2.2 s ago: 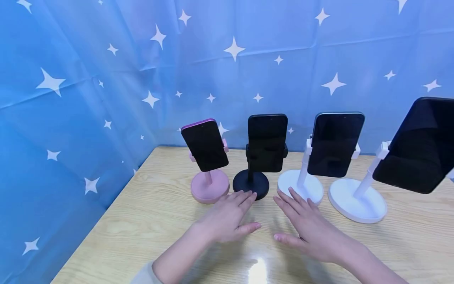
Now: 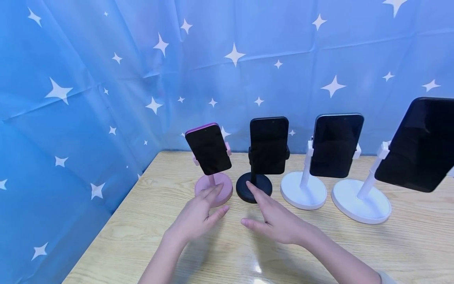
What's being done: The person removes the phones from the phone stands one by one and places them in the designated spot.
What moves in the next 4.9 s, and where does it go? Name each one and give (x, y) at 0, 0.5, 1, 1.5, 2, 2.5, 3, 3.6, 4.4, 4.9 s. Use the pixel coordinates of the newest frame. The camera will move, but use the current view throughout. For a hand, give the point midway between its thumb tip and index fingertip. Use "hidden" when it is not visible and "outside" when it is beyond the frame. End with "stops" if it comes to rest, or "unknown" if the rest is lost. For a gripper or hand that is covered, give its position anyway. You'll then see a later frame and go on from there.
left hand: (231, 197) (227, 196) (220, 191) (212, 182) (201, 172) (201, 160) (207, 161) (204, 157) (205, 164) (204, 162)
right hand: (250, 199) (245, 193) (243, 189) (245, 181) (241, 176) (236, 166) (232, 154) (232, 148) (230, 149) (229, 153)

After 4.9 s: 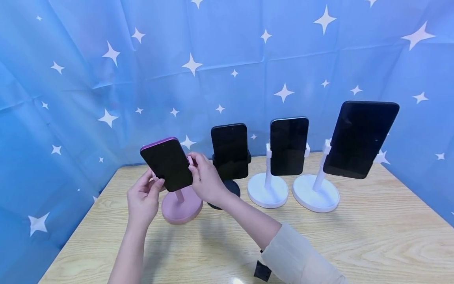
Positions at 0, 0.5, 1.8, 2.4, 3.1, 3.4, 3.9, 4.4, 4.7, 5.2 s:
purple-edged smartphone: (168, 164) (168, 172) (204, 194) (234, 198) (255, 203) (257, 207) (259, 207) (257, 207) (257, 208) (249, 207)
pink phone stand: (179, 198) (179, 208) (209, 231) (231, 234) (246, 235) (247, 237) (247, 238) (247, 238) (246, 239) (237, 235)
left hand: (168, 173) (167, 184) (200, 204) (228, 207) (246, 210) (248, 214) (248, 214) (248, 216) (246, 208) (263, 206)
right hand: (194, 162) (194, 171) (233, 193) (264, 201) (283, 206) (286, 210) (288, 210) (287, 210) (285, 204) (237, 205)

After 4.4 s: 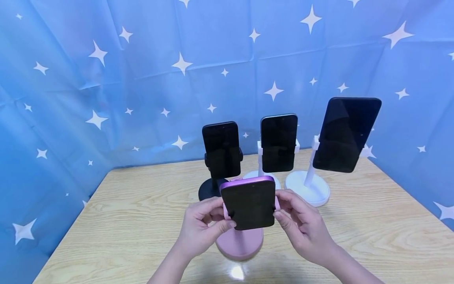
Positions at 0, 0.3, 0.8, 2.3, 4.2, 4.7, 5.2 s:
purple-edged smartphone: (250, 204) (249, 204) (242, 204) (239, 203) hidden hidden (294, 224)
pink phone stand: (240, 234) (240, 235) (230, 232) (232, 238) (233, 228) (241, 223) (246, 222)
left hand: (241, 212) (239, 205) (256, 202) (252, 206) (255, 215) (261, 207) (261, 205)
right hand: (279, 205) (276, 199) (230, 201) (235, 189) unknown

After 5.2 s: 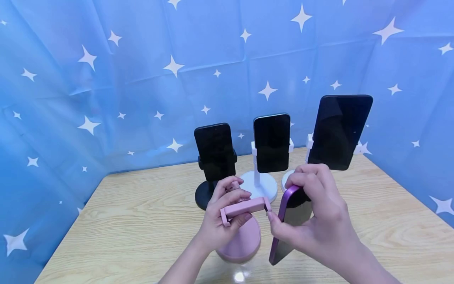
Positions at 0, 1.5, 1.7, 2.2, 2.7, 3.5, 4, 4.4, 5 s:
purple-edged smartphone: (291, 224) (292, 245) (292, 247) (287, 251) (286, 252) stops
pink phone stand: (240, 225) (185, 215) (177, 212) (164, 203) (161, 196) (164, 193) (165, 189) stops
left hand: (256, 206) (180, 192) (172, 187) (161, 172) (164, 166) (169, 164) stops
right hand: (290, 207) (278, 212) (277, 215) (274, 216) (271, 221) (271, 223) (269, 224) stops

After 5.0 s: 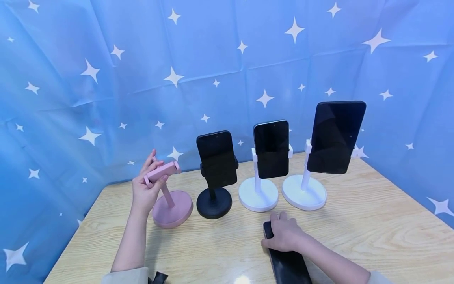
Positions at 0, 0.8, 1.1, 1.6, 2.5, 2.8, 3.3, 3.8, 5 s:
left hand: (170, 169) (170, 173) (171, 173) (170, 171) (160, 177) (191, 187) (209, 191) (210, 182) (211, 164)
right hand: (273, 231) (272, 234) (272, 234) (271, 234) (272, 226) (267, 224) (256, 212) (248, 196) (239, 159)

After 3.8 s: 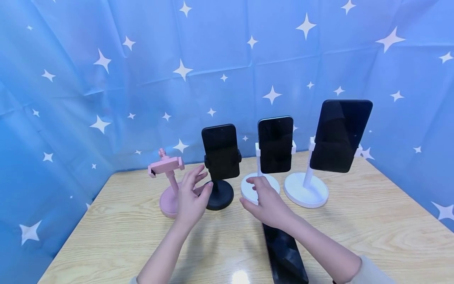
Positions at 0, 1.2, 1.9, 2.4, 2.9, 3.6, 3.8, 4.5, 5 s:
black smartphone: (221, 152) (221, 151) (221, 152) (222, 155) (230, 165) (244, 188) (247, 192) stops
black phone stand: (216, 187) (216, 187) (215, 187) (220, 190) (225, 205) (232, 227) (233, 229) stops
left hand: (213, 175) (215, 158) (215, 159) (216, 162) (221, 176) (234, 199) (237, 202) (234, 206) (235, 194)
right hand: (250, 190) (243, 154) (243, 155) (244, 158) (253, 171) (266, 195) (268, 198) (269, 201) (252, 175)

